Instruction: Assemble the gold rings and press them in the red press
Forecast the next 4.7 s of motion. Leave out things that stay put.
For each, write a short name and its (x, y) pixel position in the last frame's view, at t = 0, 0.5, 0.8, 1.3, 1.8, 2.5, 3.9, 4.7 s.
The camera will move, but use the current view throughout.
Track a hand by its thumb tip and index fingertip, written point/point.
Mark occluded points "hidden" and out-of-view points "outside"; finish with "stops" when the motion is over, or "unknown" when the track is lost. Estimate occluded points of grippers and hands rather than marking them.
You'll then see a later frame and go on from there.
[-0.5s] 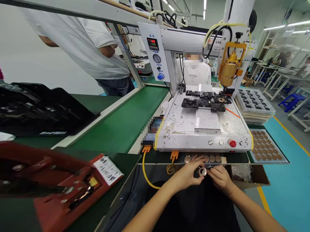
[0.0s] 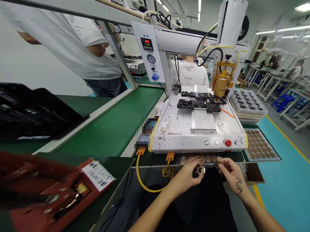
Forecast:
gold ring case: (201, 170) (199, 172) (196, 176) (195, 179) (195, 182) (196, 183) (167, 197) (83, 218)
brown round disc: (218, 164) (213, 167) (211, 172) (209, 178) (197, 182) (197, 183) (173, 190) (130, 178)
left hand: (201, 175)/(204, 168) (205, 179)/(199, 167) (195, 173)/(198, 166) (192, 179)/(197, 168) (193, 182)/(197, 169) (195, 185)/(199, 171) (172, 191)/(175, 193) outside
right hand: (219, 164)/(218, 165) (215, 165)/(214, 165) (212, 168)/(213, 172) (210, 172)/(214, 180) (202, 178)/(205, 184) (200, 179)/(204, 185) (177, 199)/(167, 183) (130, 188)/(124, 178)

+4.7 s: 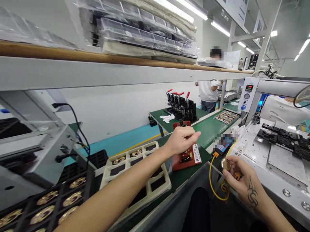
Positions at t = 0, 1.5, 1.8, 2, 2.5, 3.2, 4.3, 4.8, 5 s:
gold ring case: (226, 165) (194, 153) (187, 157) stops
gold ring case: (186, 157) (184, 156) (166, 159) (158, 163) (160, 163) (180, 173) hidden (135, 155) (136, 150)
red press lever handle: (186, 133) (181, 112) (181, 112) (181, 112) (180, 116) (185, 135) stops
left hand: (201, 132)/(190, 143) (186, 161)/(185, 159) (166, 163)/(168, 158) (156, 168)/(160, 162) (156, 168)/(161, 159) (174, 180)/(182, 169) outside (141, 150)/(138, 147) (145, 148)/(144, 147)
right hand: (224, 170)/(223, 162) (192, 158)/(192, 155) (182, 158)/(184, 155) (186, 158)/(189, 156) (175, 107)/(173, 109) (184, 164)/(180, 166) (198, 231)/(197, 225) unknown

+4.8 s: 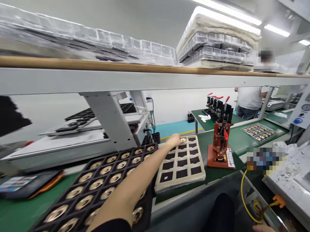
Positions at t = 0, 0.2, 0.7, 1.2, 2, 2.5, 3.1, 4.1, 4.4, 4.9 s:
gold ring case: (173, 221) (203, 215) (299, 197) outside hidden outside outside outside stops
left hand: (187, 138)/(185, 135) (191, 137)/(190, 136) (286, 195)/(292, 201) outside outside outside outside outside outside outside

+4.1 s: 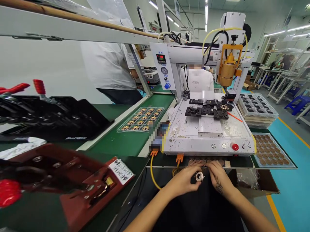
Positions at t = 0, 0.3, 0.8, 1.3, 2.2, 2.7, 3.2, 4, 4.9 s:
gold ring case: (199, 176) (200, 174) (200, 175) (206, 173) (197, 179) (199, 181) (199, 182) (194, 181) (173, 193)
brown round disc: hidden hidden hidden (223, 167) (212, 177) (200, 182) (200, 183) hidden (177, 190)
left hand: (198, 184)/(204, 175) (199, 180)/(205, 172) (199, 182)/(204, 175) (205, 179)/(208, 171) (195, 178)/(199, 170) (195, 180)/(200, 171) (196, 182)/(202, 171) (193, 185)/(192, 165) (177, 189)/(177, 190)
right hand: (211, 170)/(204, 168) (207, 169)/(205, 165) (210, 177)/(204, 175) (224, 165)/(223, 165) (213, 171)/(216, 179) (204, 177)/(208, 184) (203, 178)/(206, 185) (198, 182)/(197, 182) (185, 193)/(172, 185)

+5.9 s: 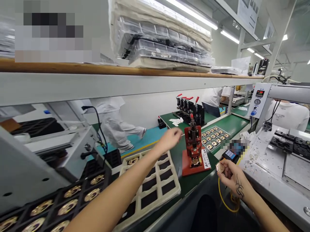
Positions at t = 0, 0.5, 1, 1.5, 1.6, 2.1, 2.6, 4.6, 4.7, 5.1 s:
gold ring case: (195, 161) (196, 159) (168, 160) (169, 170) (167, 172) (184, 179) (193, 187) hidden hidden hidden
gold ring case: (220, 168) (205, 159) (196, 162) stops
gold ring case: hidden hidden hidden hidden hidden hidden hidden (165, 152) (191, 164) (287, 194)
red press lever handle: (192, 117) (192, 117) (192, 117) (191, 113) (194, 121) (196, 139) stops
left hand: (186, 132)/(185, 135) (200, 162)/(197, 162) (171, 165)/(170, 160) (168, 177)/(171, 169) (167, 179)/(171, 172) (180, 188)/(186, 177) (193, 200)/(196, 181) (168, 154)/(166, 154) (191, 161)/(191, 164) (277, 195)/(274, 197)
right hand: (218, 172)/(217, 164) (204, 162)/(204, 159) (193, 157)/(194, 156) (194, 106)/(187, 112) (196, 115)/(186, 119) (201, 157)/(195, 154) (195, 181)/(192, 186) unknown

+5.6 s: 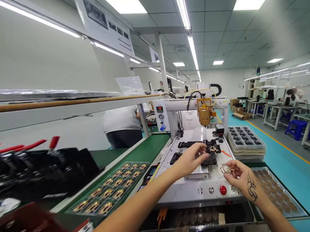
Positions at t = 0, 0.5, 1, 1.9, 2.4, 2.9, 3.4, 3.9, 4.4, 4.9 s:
gold ring case: (213, 149) (214, 147) (198, 140) (166, 221) outside outside outside outside outside outside
gold ring case: (226, 169) (242, 152) (214, 147) (206, 144) stops
brown round disc: hidden hidden hidden hidden hidden hidden (205, 230) outside outside outside
left hand: (208, 158)/(208, 150) (216, 147)/(215, 145) (202, 146)/(202, 142) (163, 227)/(171, 210) outside outside outside outside outside outside
right hand: (222, 175)/(223, 167) (239, 157)/(240, 151) (211, 148)/(213, 146) (234, 169)/(237, 171) (195, 229)/(189, 230) outside (206, 224)/(206, 228) outside outside outside

